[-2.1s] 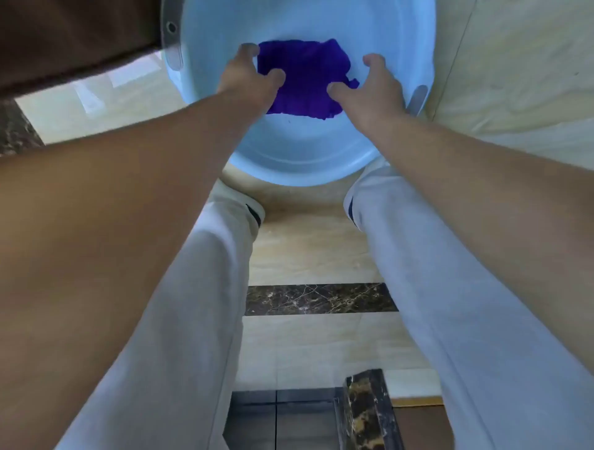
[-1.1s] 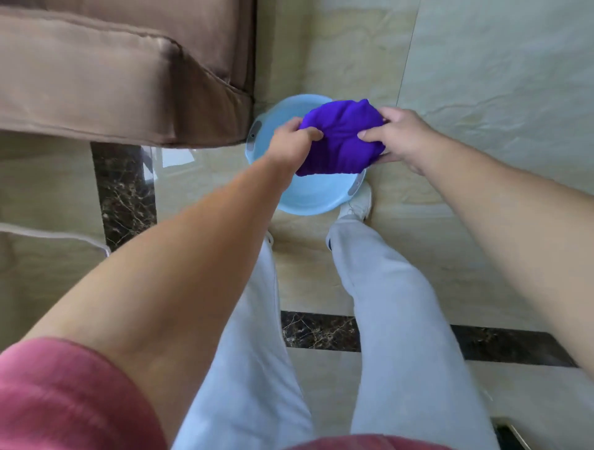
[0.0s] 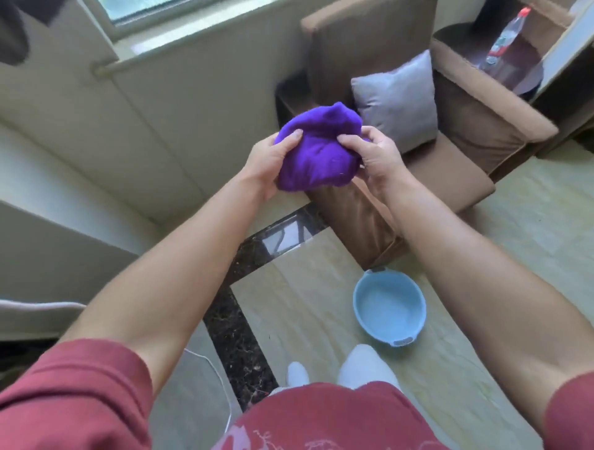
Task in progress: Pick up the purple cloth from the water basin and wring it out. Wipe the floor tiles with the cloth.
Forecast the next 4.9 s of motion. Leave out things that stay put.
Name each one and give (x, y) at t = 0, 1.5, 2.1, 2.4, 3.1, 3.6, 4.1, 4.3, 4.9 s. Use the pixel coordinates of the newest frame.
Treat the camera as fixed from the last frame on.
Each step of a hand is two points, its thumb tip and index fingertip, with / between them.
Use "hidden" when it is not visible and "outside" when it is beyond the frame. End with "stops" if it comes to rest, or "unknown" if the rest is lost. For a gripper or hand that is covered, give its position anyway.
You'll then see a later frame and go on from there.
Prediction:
purple cloth: (318, 148) (232, 142) (250, 186) (258, 196) (270, 183) (266, 176) (270, 173) (271, 174) (204, 208)
left hand: (301, 136)/(304, 137) (223, 139)/(223, 139) (242, 187)/(243, 188) (249, 198)/(249, 196) (250, 215)/(239, 205) (245, 218)/(229, 206) (241, 221)/(229, 206) (241, 220)/(229, 207) (207, 253)/(191, 247)
right hand: (339, 140)/(344, 136) (233, 134)/(237, 132) (249, 180)/(254, 177) (259, 191)/(264, 189) (267, 194)/(267, 187) (258, 185)/(261, 177) (268, 182)/(269, 175) (263, 180)/(267, 174) (200, 220)/(196, 213)

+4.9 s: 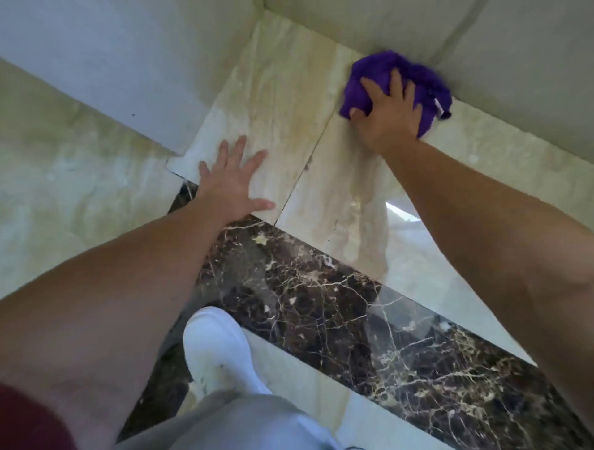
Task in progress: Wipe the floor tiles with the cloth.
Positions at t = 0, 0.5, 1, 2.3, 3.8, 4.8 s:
purple cloth: (396, 91) (319, 53) (274, 38) (137, 168) (20, 108) outside
left hand: (274, 203)/(263, 147) (274, 203)/(260, 144) (204, 236)/(177, 190) (149, 262)/(99, 219) (5, 186)/outside outside
right hand: (353, 110)/(366, 80) (287, 84)/(291, 50) (257, 86)/(255, 52) (139, 204)/(120, 175) (27, 146)/(5, 117) outside

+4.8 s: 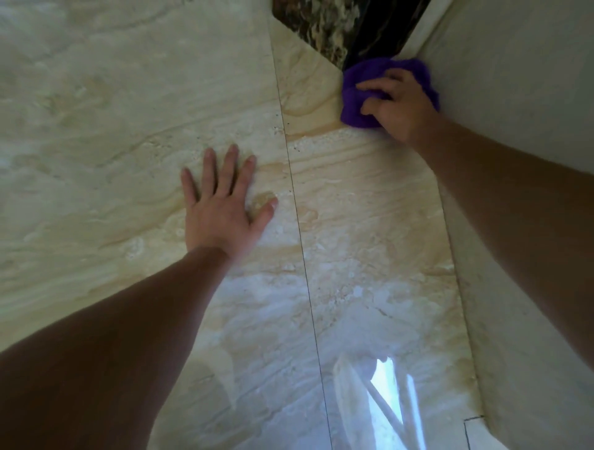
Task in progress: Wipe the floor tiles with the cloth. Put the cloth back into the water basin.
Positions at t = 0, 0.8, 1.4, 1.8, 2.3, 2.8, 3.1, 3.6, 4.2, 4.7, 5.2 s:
purple cloth: (386, 91) (275, 48) (335, 98) (301, 64) (387, 102) (395, 127) (404, 178) (398, 281) hidden hidden hidden
left hand: (270, 198)/(246, 157) (270, 199)/(248, 158) (270, 200)/(247, 159) (268, 198)/(247, 158) (268, 199)/(248, 160) (268, 199)/(247, 159) (268, 198)/(246, 159) (265, 237)/(239, 186) unknown
right hand: (358, 109)/(357, 87) (252, 76)/(246, 43) (303, 123)/(305, 89) (272, 91)/(271, 58) (354, 122)/(366, 98) (371, 151)/(382, 121) (377, 202)/(390, 173) (380, 314)/(373, 266) unknown

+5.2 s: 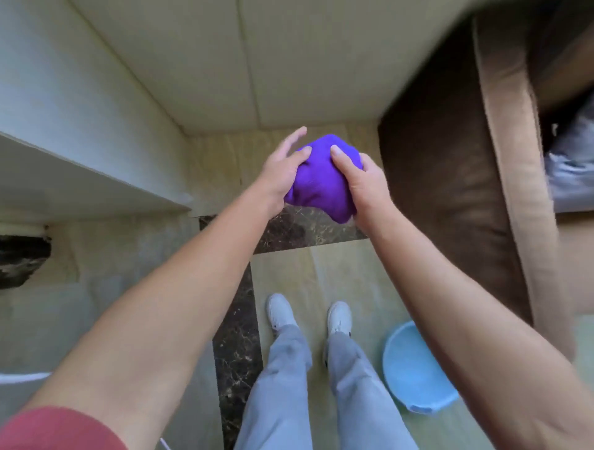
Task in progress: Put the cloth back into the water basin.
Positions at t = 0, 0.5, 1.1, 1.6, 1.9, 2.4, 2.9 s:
purple cloth: (324, 176) (466, 320) outside outside outside (456, 399) (415, 361)
left hand: (308, 152)/(312, 139) (499, 288)/(475, 287) outside outside outside (448, 385)/(460, 374) (411, 351)/(415, 340)
right hand: (331, 151)/(334, 163) (519, 322)/(465, 305) outside outside outside (467, 408)/(476, 407) (425, 370)/(431, 365)

